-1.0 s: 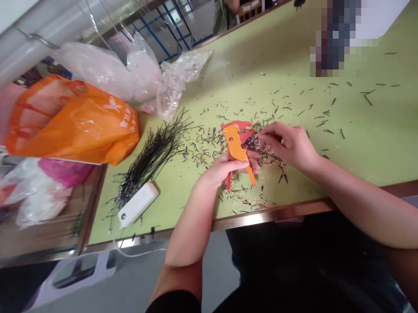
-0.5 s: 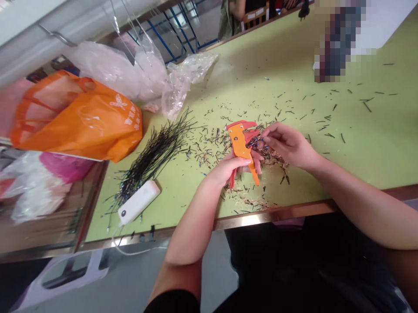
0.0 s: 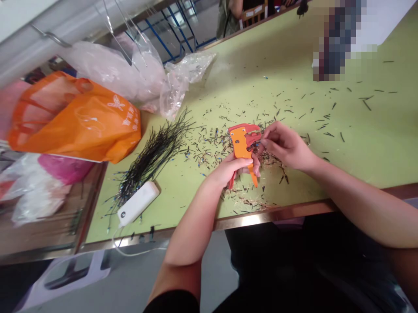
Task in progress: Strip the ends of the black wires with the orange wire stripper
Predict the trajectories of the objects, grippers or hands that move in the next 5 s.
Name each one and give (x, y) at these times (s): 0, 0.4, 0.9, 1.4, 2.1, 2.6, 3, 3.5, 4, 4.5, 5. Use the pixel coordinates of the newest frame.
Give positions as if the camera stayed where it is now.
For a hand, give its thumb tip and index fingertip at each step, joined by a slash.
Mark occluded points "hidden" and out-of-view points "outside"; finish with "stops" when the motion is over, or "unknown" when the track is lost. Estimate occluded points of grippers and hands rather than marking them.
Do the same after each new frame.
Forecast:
orange wire stripper: (242, 150) (243, 151) (246, 152) (246, 153) (248, 153) (247, 152) (251, 150) (247, 151) (245, 149) stops
short black wire piece: (260, 139) (265, 133) (264, 134) (264, 134) (265, 133) (265, 132) (268, 134) (266, 131) (266, 129) stops
left hand: (254, 161)/(256, 164) (255, 163)/(258, 167) (261, 161)/(257, 169) (265, 161)/(254, 172) (265, 162)/(254, 172) (259, 154)/(254, 172) (254, 146)/(260, 165) (252, 146)/(255, 171) (248, 144)/(256, 169) (252, 147)/(257, 169) (253, 147)/(254, 166)
right hand: (263, 140)/(266, 141) (267, 133)/(271, 134) (264, 136)/(270, 136) (265, 135)/(271, 135) (265, 133)/(271, 134) (268, 128)/(272, 127) (262, 147)/(257, 144) (272, 128)/(267, 131) (271, 123)/(270, 134) (264, 128)/(268, 140) (265, 127)/(268, 137)

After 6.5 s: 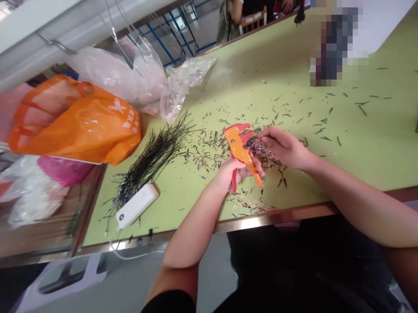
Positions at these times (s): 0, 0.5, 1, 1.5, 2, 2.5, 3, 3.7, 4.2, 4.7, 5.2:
left hand: (246, 165)/(252, 160) (254, 157)/(255, 154) (256, 159)/(256, 152) (256, 160)/(255, 155) unknown
right hand: (260, 138)/(259, 144) (260, 145)/(262, 145) (254, 152)/(260, 157) (257, 155)/(258, 160) (254, 158)/(257, 165) (251, 161)/(254, 168) (251, 160)/(255, 169) (250, 159)/(254, 167) (253, 155)/(256, 161) (260, 147)/(259, 149) (267, 134)/(265, 134)

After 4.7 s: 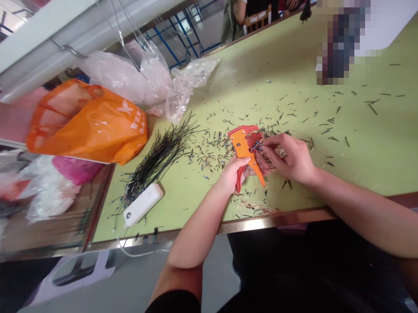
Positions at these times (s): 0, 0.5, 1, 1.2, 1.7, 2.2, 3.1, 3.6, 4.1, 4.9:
left hand: (252, 158)/(258, 157) (239, 152)/(240, 143) (239, 145)/(257, 155) (243, 148)/(258, 153) (246, 151)/(259, 152) (245, 150)/(257, 151) (241, 155)/(256, 148) (241, 156)/(255, 147) (233, 150)/(253, 152) (236, 153)/(258, 155)
right hand: (264, 148)/(264, 150) (272, 135)/(269, 134) (268, 144)/(264, 146) (266, 147)/(259, 149) (267, 149)/(258, 151) (268, 147)/(260, 150) (268, 151)/(261, 151) (268, 155)/(262, 157) (266, 157)/(260, 158) (270, 155)/(259, 158)

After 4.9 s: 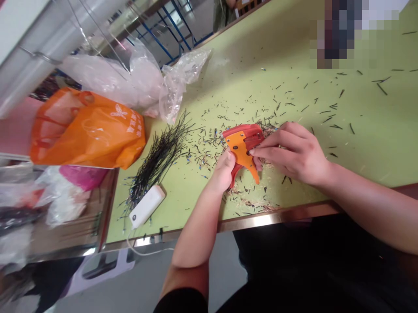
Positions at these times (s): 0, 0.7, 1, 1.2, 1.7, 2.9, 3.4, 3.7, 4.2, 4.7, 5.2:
orange wire stripper: (240, 151) (243, 151) (243, 150) (244, 150) (243, 148) (233, 138) (283, 99) (301, 86) (287, 101) (296, 95) (291, 99)
left hand: (229, 151)/(254, 150) (233, 150)/(254, 148) (234, 149)/(255, 149) (237, 148)/(256, 148) (233, 146)/(253, 145) (229, 141)/(237, 124) (207, 134)/(210, 120) (192, 130)/(200, 126) (196, 151)/(192, 142) (198, 195)/(187, 183) (184, 204)/(183, 195)
right hand: (266, 150)/(254, 155) (267, 145)/(256, 151) (266, 146)/(256, 154) (268, 142)/(259, 148) (264, 148)/(257, 151) (245, 167)/(242, 127) (271, 121)/(266, 118) (287, 94)/(287, 116) (276, 100)/(270, 110) (280, 121)/(270, 101) (284, 106)/(270, 108)

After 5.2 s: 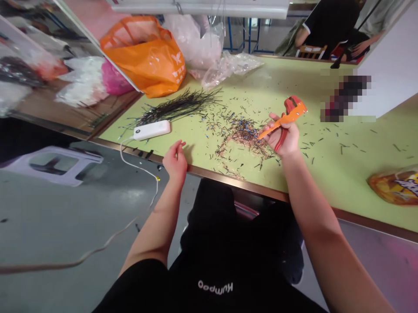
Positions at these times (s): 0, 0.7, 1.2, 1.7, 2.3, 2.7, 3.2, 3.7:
orange wire stripper: (286, 120) (285, 120) (286, 119) (278, 123) (276, 124) (279, 123) (282, 122) (286, 123)
long black wire: hidden hidden hidden hidden (151, 58) (217, 84) (273, 108) (262, 118)
left hand: (179, 146)/(181, 142) (188, 146)/(189, 143) (186, 120)/(189, 115) (184, 112)/(189, 113) (165, 71)/(173, 76) (195, 70)/(201, 68) (244, 101)/(250, 100) (240, 114)/(246, 114)
right hand: (280, 121)/(273, 119) (283, 113)/(274, 127) (280, 115)/(273, 125) (270, 119)/(267, 128) (265, 122)/(264, 130) (267, 122)/(267, 127) (273, 120)/(269, 123) (276, 121)/(274, 115)

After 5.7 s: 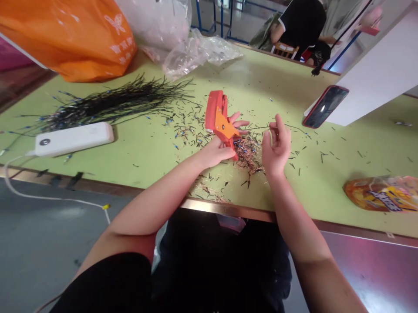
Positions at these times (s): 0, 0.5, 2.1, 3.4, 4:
orange wire stripper: (223, 126) (226, 125) (221, 127) (241, 142) (241, 143)
long black wire: (276, 127) (270, 115) hidden (275, 129) (271, 132)
left hand: (235, 153)/(241, 114) (237, 152)/(244, 141) (240, 137)/(243, 140) (249, 156)/(247, 156) (249, 156)/(246, 157)
right hand: (262, 134)/(269, 114) (271, 131)/(265, 122) unknown

